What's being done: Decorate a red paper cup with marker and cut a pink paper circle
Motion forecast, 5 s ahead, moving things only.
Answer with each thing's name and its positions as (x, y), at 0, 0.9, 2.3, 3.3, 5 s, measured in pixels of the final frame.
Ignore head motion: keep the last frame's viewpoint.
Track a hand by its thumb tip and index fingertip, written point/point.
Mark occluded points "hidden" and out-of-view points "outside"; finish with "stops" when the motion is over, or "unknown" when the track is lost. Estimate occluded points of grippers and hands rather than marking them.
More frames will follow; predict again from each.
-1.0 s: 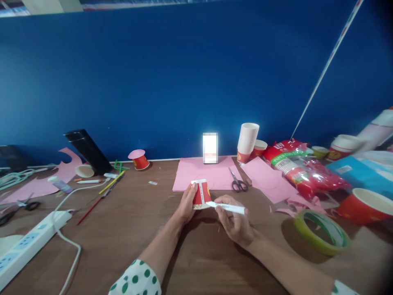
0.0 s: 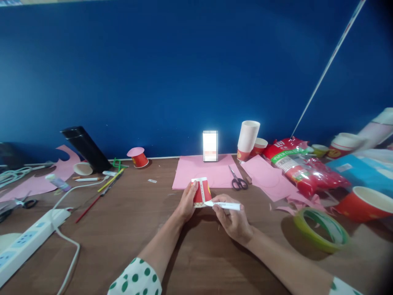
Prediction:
white marker: (224, 206) (223, 204) (225, 202) (226, 200) (229, 197)
right hand: (217, 205)/(213, 205) (217, 204)/(215, 208) (218, 202)/(216, 206) (219, 200)/(216, 205) (222, 197)/(220, 202)

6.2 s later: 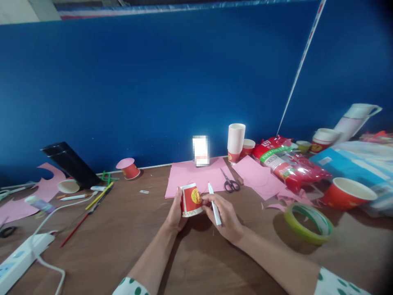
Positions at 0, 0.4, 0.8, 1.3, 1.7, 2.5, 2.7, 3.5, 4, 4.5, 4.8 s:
white marker: (215, 206) (220, 202) (220, 201) (220, 202) (219, 216) (215, 213) (215, 212) (215, 211) stops
left hand: (182, 187)/(196, 189) (186, 189)/(193, 186) (179, 185)/(193, 186) (183, 186)/(194, 186) (188, 188)/(196, 193) (192, 190)/(198, 194) stops
right hand: (207, 205)/(203, 202) (212, 200)/(209, 198) (213, 198)/(210, 196) (215, 197)/(210, 194) (209, 215)/(204, 213) (207, 214)/(205, 216) (206, 213)/(205, 216) (207, 211)/(205, 216) (207, 211)/(206, 216) (209, 208)/(207, 214) (209, 208)/(208, 213)

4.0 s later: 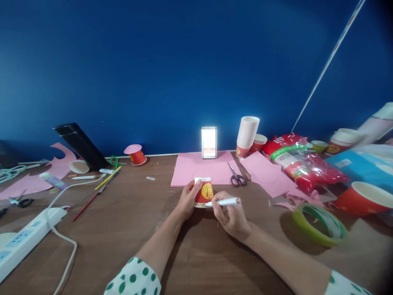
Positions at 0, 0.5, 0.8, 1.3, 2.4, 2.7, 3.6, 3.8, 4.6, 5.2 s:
white marker: (223, 202) (225, 201) (225, 201) (224, 200) (225, 199) (227, 198) (226, 197) (228, 196) (229, 197) (232, 194)
left hand: (201, 180)/(205, 185) (201, 181)/(206, 185) (202, 180)/(206, 184) (201, 180)/(206, 183) (201, 181)/(206, 185) (202, 181)/(206, 184) (200, 181)/(206, 184) (201, 182)/(206, 183) (196, 178)/(200, 175) (199, 181)/(202, 183)
right hand: (215, 202)/(213, 206) (217, 199)/(215, 204) (217, 199)/(216, 204) (216, 199)/(215, 205) (217, 199)/(217, 205) (219, 197)/(218, 203) (219, 197)/(219, 203) (221, 195)/(220, 201) (222, 195)/(221, 201) (226, 191)/(224, 198)

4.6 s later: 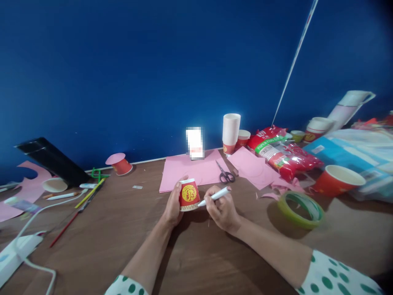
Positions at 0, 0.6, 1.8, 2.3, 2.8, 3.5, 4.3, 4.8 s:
white marker: (215, 197) (218, 193) (211, 202) (212, 200) (211, 200) (213, 197) (212, 196) (221, 186)
left hand: (182, 182)/(188, 178) (185, 184)/(190, 185) (189, 186)/(192, 187) (190, 187)/(193, 187) (189, 186)/(192, 187) (189, 187)/(193, 186) (188, 186)/(191, 188) (184, 184)/(191, 187)
right hand: (207, 196)/(207, 202) (212, 192)/(210, 198) (202, 202)/(201, 209) (204, 199)/(203, 205) (203, 200)/(203, 207) (205, 197)/(204, 204) (205, 197)/(205, 204) (213, 185)/(209, 188)

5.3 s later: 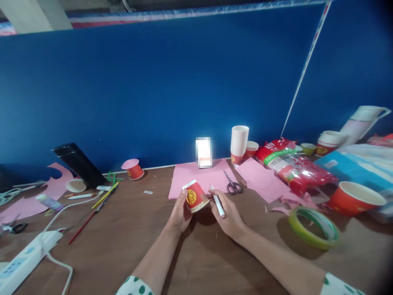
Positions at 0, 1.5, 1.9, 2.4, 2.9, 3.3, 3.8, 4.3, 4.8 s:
white marker: (217, 202) (220, 204) (216, 207) (220, 205) (222, 206) stops
left hand: (189, 190)/(195, 183) (192, 192)/(196, 187) (188, 188)/(195, 184) (185, 190)/(197, 187) (185, 189)/(199, 189) (193, 191)/(200, 190) stops
right hand: (214, 201)/(210, 193) (215, 205)/(210, 196) (213, 209)/(206, 197) (217, 203)/(211, 197) (216, 202)/(210, 199) (217, 206)/(211, 200) (216, 208)/(212, 206) stops

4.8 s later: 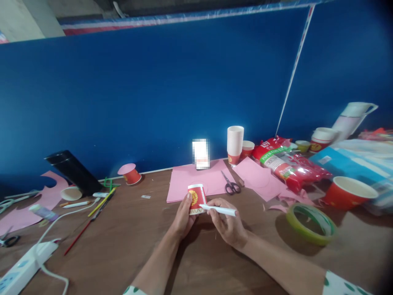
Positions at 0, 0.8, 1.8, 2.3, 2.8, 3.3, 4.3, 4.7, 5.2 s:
white marker: (219, 210) (220, 210) (221, 207) (223, 202) (225, 200) (227, 197) (227, 197) (229, 198) (219, 215)
right hand: (213, 209)/(208, 208) (212, 209)/(208, 208) (213, 206)/(209, 208) (216, 201)/(212, 205) (218, 198)/(215, 201) (220, 196)/(217, 197) (221, 196)/(216, 198) (221, 198)/(216, 193) (211, 213)/(207, 210)

